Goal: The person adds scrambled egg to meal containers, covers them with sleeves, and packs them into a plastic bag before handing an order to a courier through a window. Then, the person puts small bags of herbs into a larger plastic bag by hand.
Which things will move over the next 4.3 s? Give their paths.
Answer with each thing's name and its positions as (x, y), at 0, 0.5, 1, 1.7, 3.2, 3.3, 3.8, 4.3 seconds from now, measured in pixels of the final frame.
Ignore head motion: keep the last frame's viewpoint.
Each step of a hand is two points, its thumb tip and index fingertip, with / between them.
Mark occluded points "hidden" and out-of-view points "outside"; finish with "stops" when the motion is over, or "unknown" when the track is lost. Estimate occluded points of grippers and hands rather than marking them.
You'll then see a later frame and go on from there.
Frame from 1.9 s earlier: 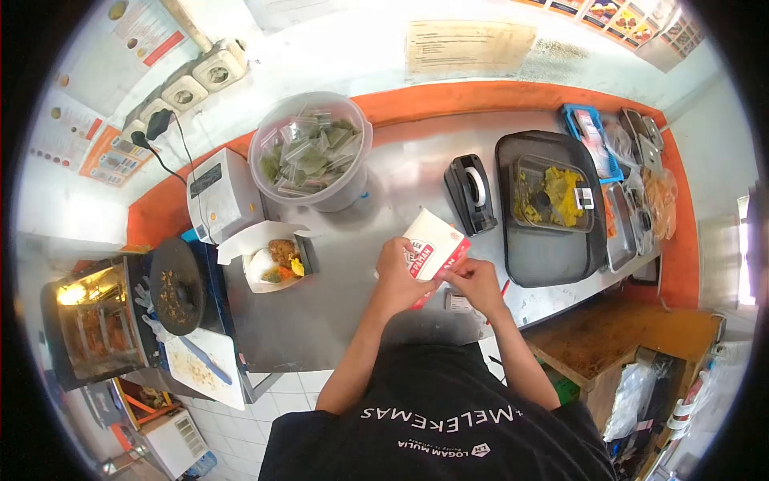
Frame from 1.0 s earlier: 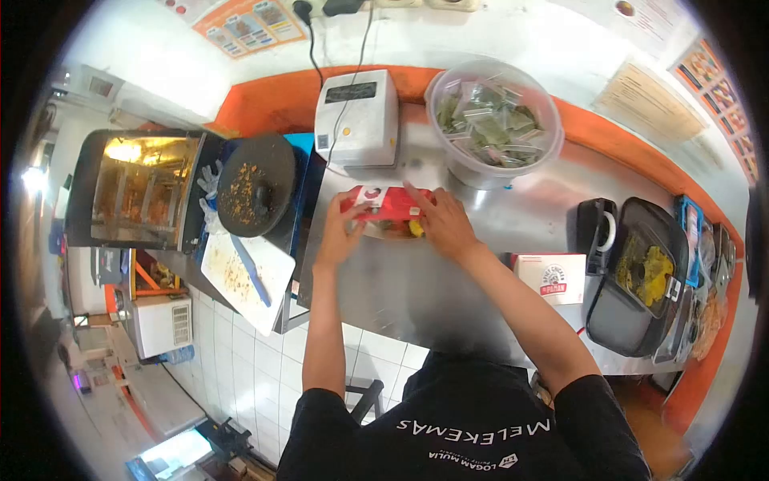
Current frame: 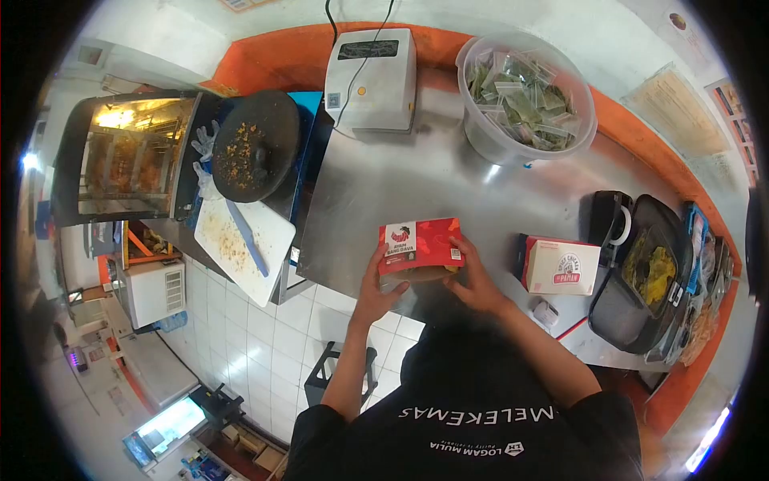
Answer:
red meal box: (421, 248) (420, 251) (435, 248) (450, 263) (565, 294) (576, 285) (592, 283) (551, 276)
paper receipt: (546, 314) (546, 314) (546, 314) (546, 314) (573, 329) (584, 307) (589, 325) (558, 337)
left hand: (409, 288)/(385, 245) (397, 285)/(395, 255) (416, 275)/(419, 247) (442, 293)/(438, 263) (566, 330)/(567, 287) (581, 325)/(582, 279) (573, 318)/(593, 281) (541, 272)/(552, 258)
right hand: (445, 282)/(452, 239) (456, 277)/(443, 255) (454, 277)/(446, 257) (621, 262)/(610, 263) (576, 332)/(588, 326) (586, 310)/(600, 306) (600, 306)/(599, 305) (605, 316)/(584, 278)

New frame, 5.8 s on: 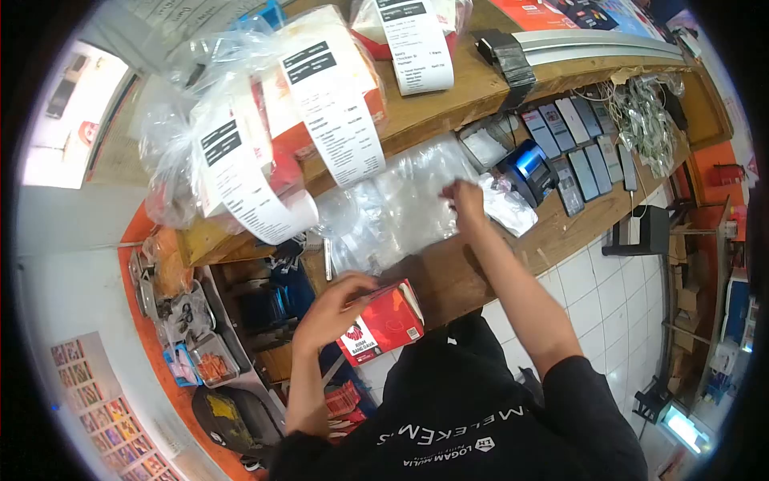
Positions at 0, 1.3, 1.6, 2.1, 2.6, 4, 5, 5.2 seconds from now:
large clear plastic bag: (415, 198) (424, 180) (427, 198) (403, 322) (432, 445) (631, 371) (612, 351) (534, 359)
black tape dispenser: hidden (511, 249) (511, 249) (516, 260) (506, 246) (523, 232) stops
left hand: (366, 302)/(374, 287) (420, 194)/(417, 187) (433, 238)/(421, 225) (347, 385)/(304, 347) outside (627, 386)/(617, 371) (578, 378)/(562, 347) (536, 441)/(558, 424)
right hand: (453, 181)/(447, 186) (431, 223)/(427, 220) (432, 240)/(429, 228) (511, 278)/(527, 250) (509, 243)/(512, 216) (611, 404)/(600, 391) (605, 362)/(604, 352) (518, 314)/(511, 307)

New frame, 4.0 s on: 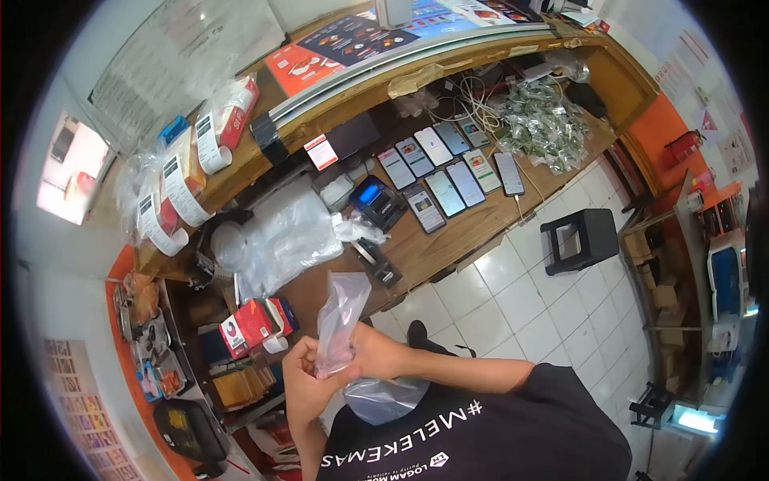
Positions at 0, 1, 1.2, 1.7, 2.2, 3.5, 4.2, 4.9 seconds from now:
red meal box: (249, 326) (249, 326) (249, 326) (249, 326) (247, 325) (337, 299) (347, 299) (351, 284)
white and red meal box: (274, 316) (274, 316) (274, 316) (274, 316) (274, 316) (274, 316) (274, 316) (218, 321)
large clear plastic bag: (354, 349) (353, 331) (331, 350) (287, 400) (288, 327) (273, 326) (268, 317) (254, 338)
left hand: (361, 368)/(341, 347) (303, 346)/(265, 306) (289, 406)/(283, 382) (274, 437)/(263, 419) (283, 371)/(279, 352) (240, 360)/(212, 320) (238, 360)/(223, 325) (264, 392)/(258, 354)
right hand: (327, 377)/(324, 363) (343, 341)/(338, 329) (364, 325)/(359, 320) (303, 399)/(305, 396) (245, 348)/(213, 325) (299, 293)/(324, 262) (307, 311)/(312, 293) (226, 332)/(213, 293)

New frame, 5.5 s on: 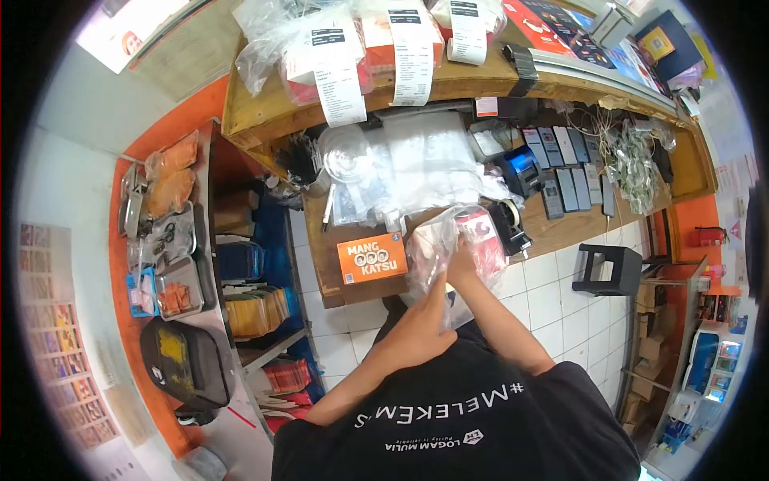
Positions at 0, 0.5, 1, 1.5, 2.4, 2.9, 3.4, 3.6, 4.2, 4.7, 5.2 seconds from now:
white and red meal box: (433, 247) (394, 258) stops
orange and blue Mang Katsu box: (371, 259) (371, 259) (368, 256) (415, 276) (456, 239) (458, 260) stops
large clear plastic bag: (454, 259) (461, 269) (455, 269) (442, 268) (455, 265) (442, 268) (456, 258) (448, 261) (432, 262) stops
clear plastic glove: hidden hidden hidden hidden hidden hidden hidden (508, 169) (565, 191) (570, 191) (580, 184)
bundle of clear plastic gloves: (493, 186) (493, 186) (493, 186) (493, 186) (493, 186) (493, 186) (483, 181) (498, 169) (499, 185) (514, 189) (526, 166)
left hand: (452, 333)/(438, 273) (408, 321)/(393, 270) (413, 343)/(417, 302) (391, 309)/(387, 247) (412, 322)/(422, 288) (431, 293)/(419, 243) (502, 244)/(496, 191) (518, 201)/(512, 181) (493, 187)/(499, 185) (508, 181)/(509, 178) (521, 150)/(519, 150)
right hand: (429, 255)/(450, 236) (524, 293)/(525, 292) (363, 283)/(332, 243) (438, 312)/(411, 252) (376, 230)/(375, 225) (475, 264)/(462, 242) (488, 183)/(489, 183) (515, 169)/(512, 169) (609, 184)/(606, 181) (610, 187)/(608, 184) (584, 172)/(581, 170)

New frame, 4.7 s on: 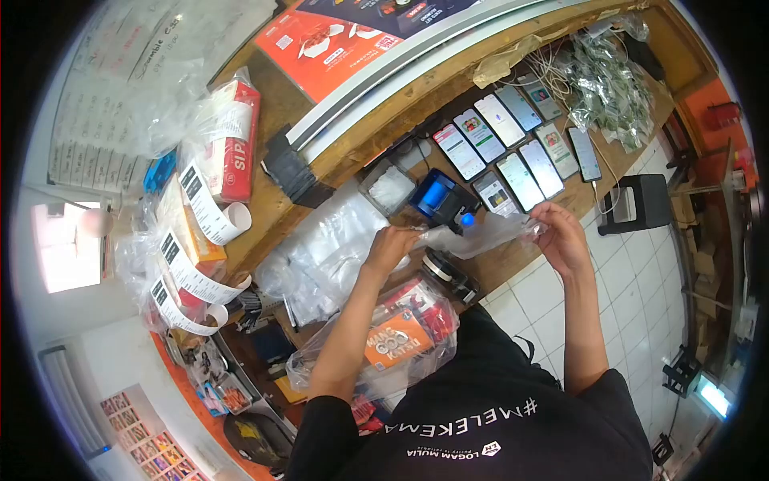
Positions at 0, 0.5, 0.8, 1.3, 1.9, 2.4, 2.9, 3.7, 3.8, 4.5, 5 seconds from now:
large clear plastic bag: (379, 343) (379, 343) (379, 343) (379, 343) (379, 343) (379, 343) (375, 346) (393, 342) (392, 346) (395, 340) (384, 340)
clear plastic glove: (490, 232) (480, 246) (455, 237) (515, 259) (398, 282) (393, 317) (469, 252) (390, 340) (377, 347) (377, 339) hidden
bundle of clear plastic gloves: (433, 239) (418, 227) (407, 247) (426, 239) (410, 233) stops
left hand: (416, 241)/(418, 234) (394, 222)/(396, 219) (414, 230)/(416, 219) (407, 235)/(411, 228) (410, 308)/(405, 291) (399, 318)/(391, 300) (321, 413)/(314, 406) (317, 432)/(294, 411) (316, 435)/(294, 413) (316, 434)/(296, 410) (309, 427)/(288, 412)
right hand: (543, 215)/(537, 215) (482, 224)/(483, 215) (464, 219)/(473, 219) (524, 237)/(528, 242) (395, 276)/(392, 263) (381, 319)/(375, 320) (465, 256)/(470, 233) (368, 332)/(378, 315) (371, 352)/(387, 333) (384, 339)/(389, 330) (380, 352)/(366, 332)

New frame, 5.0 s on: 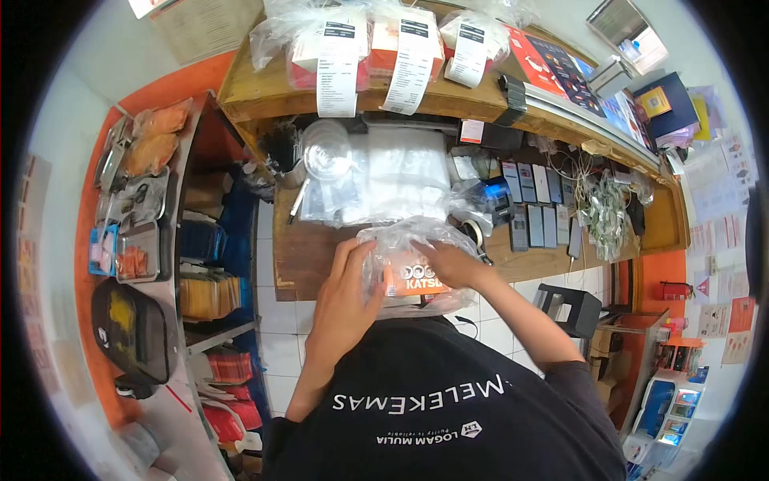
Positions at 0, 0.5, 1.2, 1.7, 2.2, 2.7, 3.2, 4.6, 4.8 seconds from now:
large clear plastic bag: (417, 265) (425, 266) (397, 262) (405, 267) (393, 282) (420, 277) (389, 288) (398, 261) (401, 248)
left hand: (373, 286)/(373, 246) (380, 289)/(383, 245) (413, 287)/(415, 261) (428, 265)/(416, 245) (429, 271)/(423, 256) (433, 260)/(428, 250) (421, 284)/(420, 268) (412, 276)/(405, 262) (409, 266)/(399, 248)
right hand: (428, 265)/(420, 242) (496, 293)/(497, 282) (411, 275)/(412, 250) (453, 280)/(427, 262) (460, 171)/(462, 169) (477, 150)/(475, 148) (475, 151)/(474, 149) (434, 272)/(428, 272) (429, 273)/(425, 271)

